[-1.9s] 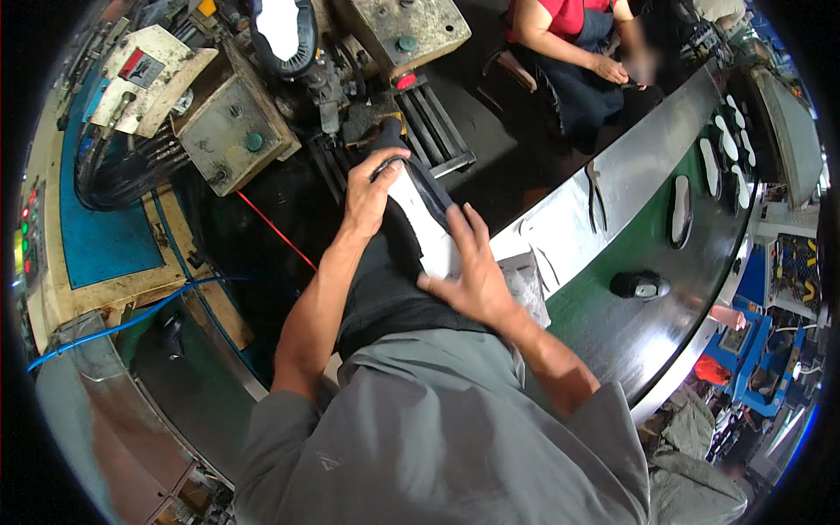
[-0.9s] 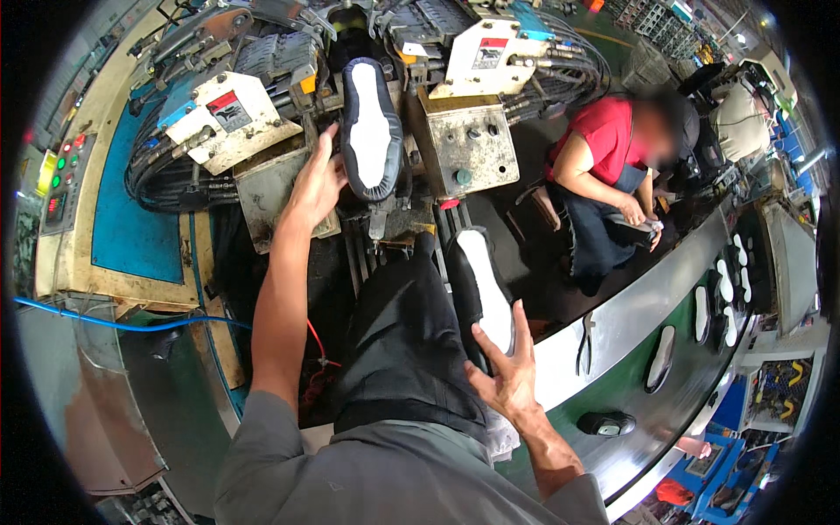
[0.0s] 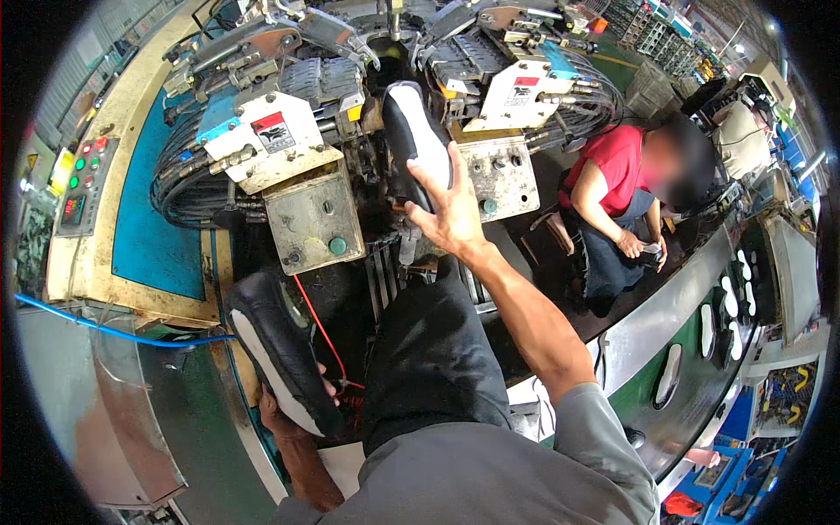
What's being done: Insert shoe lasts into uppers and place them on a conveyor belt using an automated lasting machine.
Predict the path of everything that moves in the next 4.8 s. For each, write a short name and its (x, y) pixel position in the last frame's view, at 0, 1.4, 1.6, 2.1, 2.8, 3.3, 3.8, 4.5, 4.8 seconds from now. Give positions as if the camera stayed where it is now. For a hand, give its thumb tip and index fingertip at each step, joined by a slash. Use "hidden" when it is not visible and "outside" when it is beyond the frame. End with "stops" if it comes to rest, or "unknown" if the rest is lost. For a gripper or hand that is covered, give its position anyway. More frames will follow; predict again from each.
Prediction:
black shoe on last with white insole: (416, 144) (412, 150) (411, 149) (402, 122) (399, 104) (396, 90) stops
left hand: (261, 394)/(297, 350) (298, 433)/(307, 395) (310, 441)/(309, 393) (335, 409)/(324, 359) (368, 362)/(342, 306) (231, 397)/(209, 389) (378, 335)/(383, 322) (447, 347)/(453, 335) (532, 376)/(534, 366)
right hand: (410, 208)/(408, 164) (400, 209)/(399, 163) (399, 212)/(399, 163) (387, 181)/(384, 133) (379, 127)/(367, 86) (498, 325)/(493, 304) (567, 412)/(574, 403) (597, 448)/(589, 455) (576, 437)/(592, 432)

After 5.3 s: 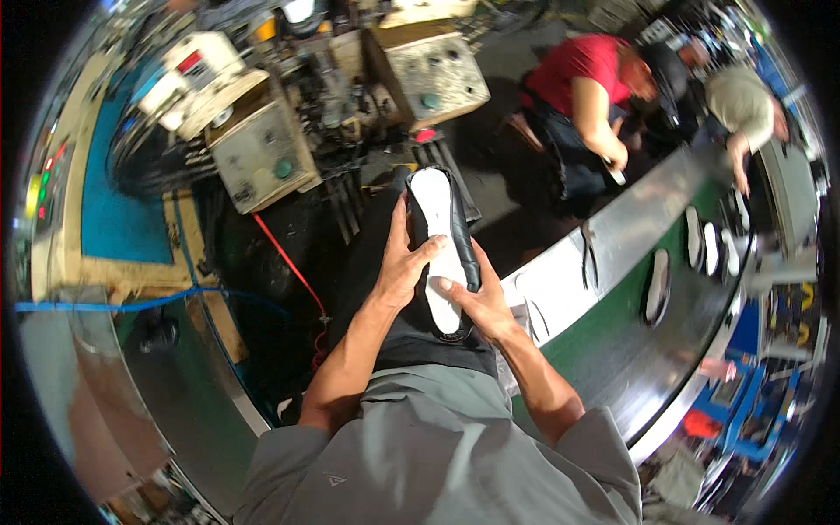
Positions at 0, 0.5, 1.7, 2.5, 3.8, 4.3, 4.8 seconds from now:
black shoe on last with white insole: (301, 10) (301, 10) (301, 10) (301, 10) (341, 32) (327, 45) (312, 33)
left hand: (441, 236)/(412, 192) (356, 223)/(356, 216) (403, 230)/(405, 206) (412, 205)/(392, 179) (244, 164)/(268, 121) (255, 303)/(259, 268) (283, 303)/(289, 270)
right hand: (442, 286)/(461, 243) (397, 260)/(408, 219) (420, 233)/(419, 213) (430, 319)/(415, 281) (358, 99)/(347, 57) (321, 112)/(318, 68) (317, 99)/(306, 57)

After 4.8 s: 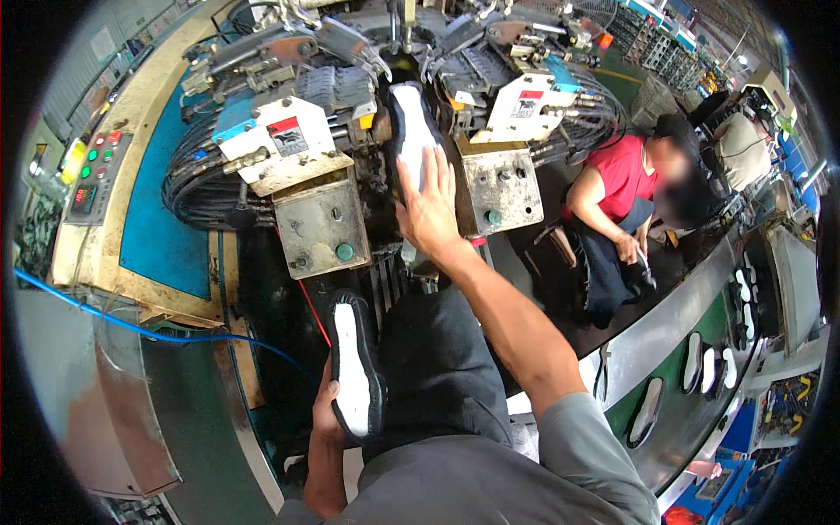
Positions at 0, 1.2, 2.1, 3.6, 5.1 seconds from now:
black shoe on last with white insole: (415, 138) (411, 104) stops
left hand: (335, 385)/(341, 352) (266, 403)/(253, 396) (405, 230)/(392, 227) (396, 229)/(394, 236) (397, 253)/(392, 258)
right hand: (404, 203)/(403, 159) (463, 294)/(458, 273) (432, 320)/(447, 292) (434, 317)/(448, 291) (437, 314)/(450, 288)

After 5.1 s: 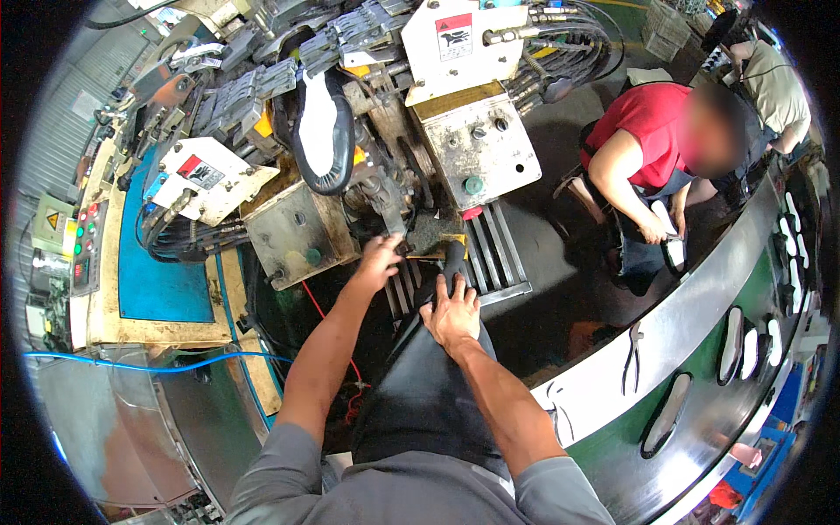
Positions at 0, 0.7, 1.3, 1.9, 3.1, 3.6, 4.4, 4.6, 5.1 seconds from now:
black shoe on last with white insole: (320, 129) (315, 166) (381, 319) (307, 393) hidden hidden hidden (184, 390) (184, 390)
left hand: (364, 239)/(363, 245) (282, 188)/(291, 147) (375, 391)/(322, 320) (300, 406)/(288, 388) (274, 452)/(278, 456) (271, 452)/(274, 455) (276, 456)/(276, 456) (282, 452)/(284, 451) (361, 370)/(353, 355)
right hand: (411, 306)/(425, 272) (426, 308)/(438, 278) (387, 321)/(390, 271) (390, 364)/(391, 351) (431, 188)/(409, 201) (442, 252)/(441, 237) (404, 252)/(402, 253) (386, 317)/(379, 305) (404, 402)/(388, 343)

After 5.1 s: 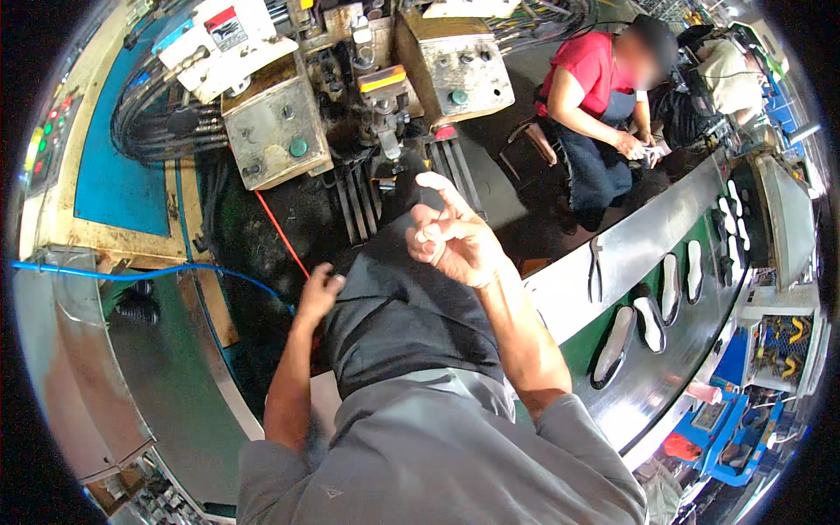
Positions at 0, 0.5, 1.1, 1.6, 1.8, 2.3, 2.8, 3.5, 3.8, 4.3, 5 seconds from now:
left hand: (339, 279)/(330, 266) (307, 264)/(309, 262) (404, 257)/(409, 251) (390, 262)/(395, 257) (411, 252)/(417, 248) (552, 267)/(538, 220) (362, 218)/(356, 187) (392, 190)/(394, 174) (403, 190)/(399, 185) (398, 186)/(393, 184) (415, 210)/(428, 187)
right hand: (434, 233)/(421, 175) (432, 217)/(407, 155) (525, 265)/(551, 225) (595, 362)/(619, 362) (589, 353)/(614, 352) (543, 284)/(543, 270) (418, 264)/(418, 248) (447, 218)/(449, 191) (440, 203)/(444, 212) (439, 203)/(440, 186) (426, 235)/(431, 197)

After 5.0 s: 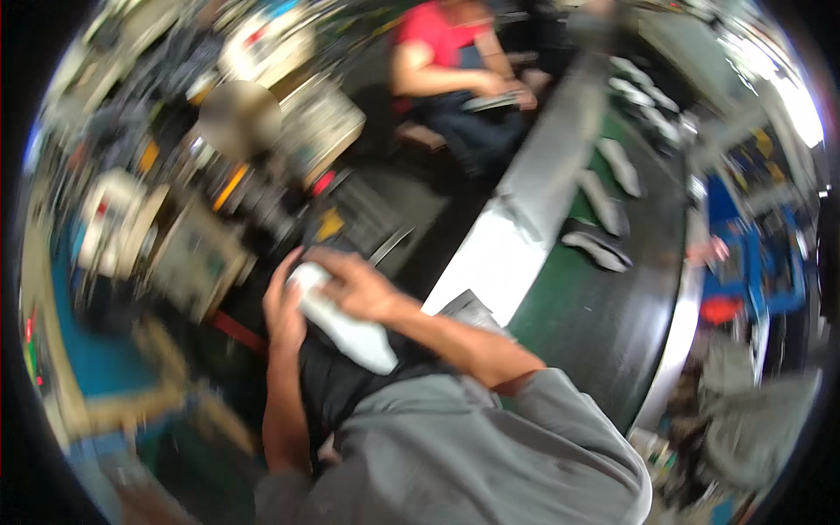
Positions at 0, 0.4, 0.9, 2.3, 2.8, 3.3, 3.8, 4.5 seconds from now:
left hand: (295, 279)/(300, 253) (300, 280)/(297, 260) (345, 310)/(320, 283) (304, 263)/(305, 251) (266, 269)/(259, 253) (120, 293)/(111, 288) stops
right hand: (319, 291)/(307, 259) (319, 292)/(313, 258) (359, 308)/(360, 277) (384, 352)/(356, 334) (371, 338)/(339, 316) (213, 199)/(197, 165) (215, 202)/(198, 170) (204, 220)/(185, 186)

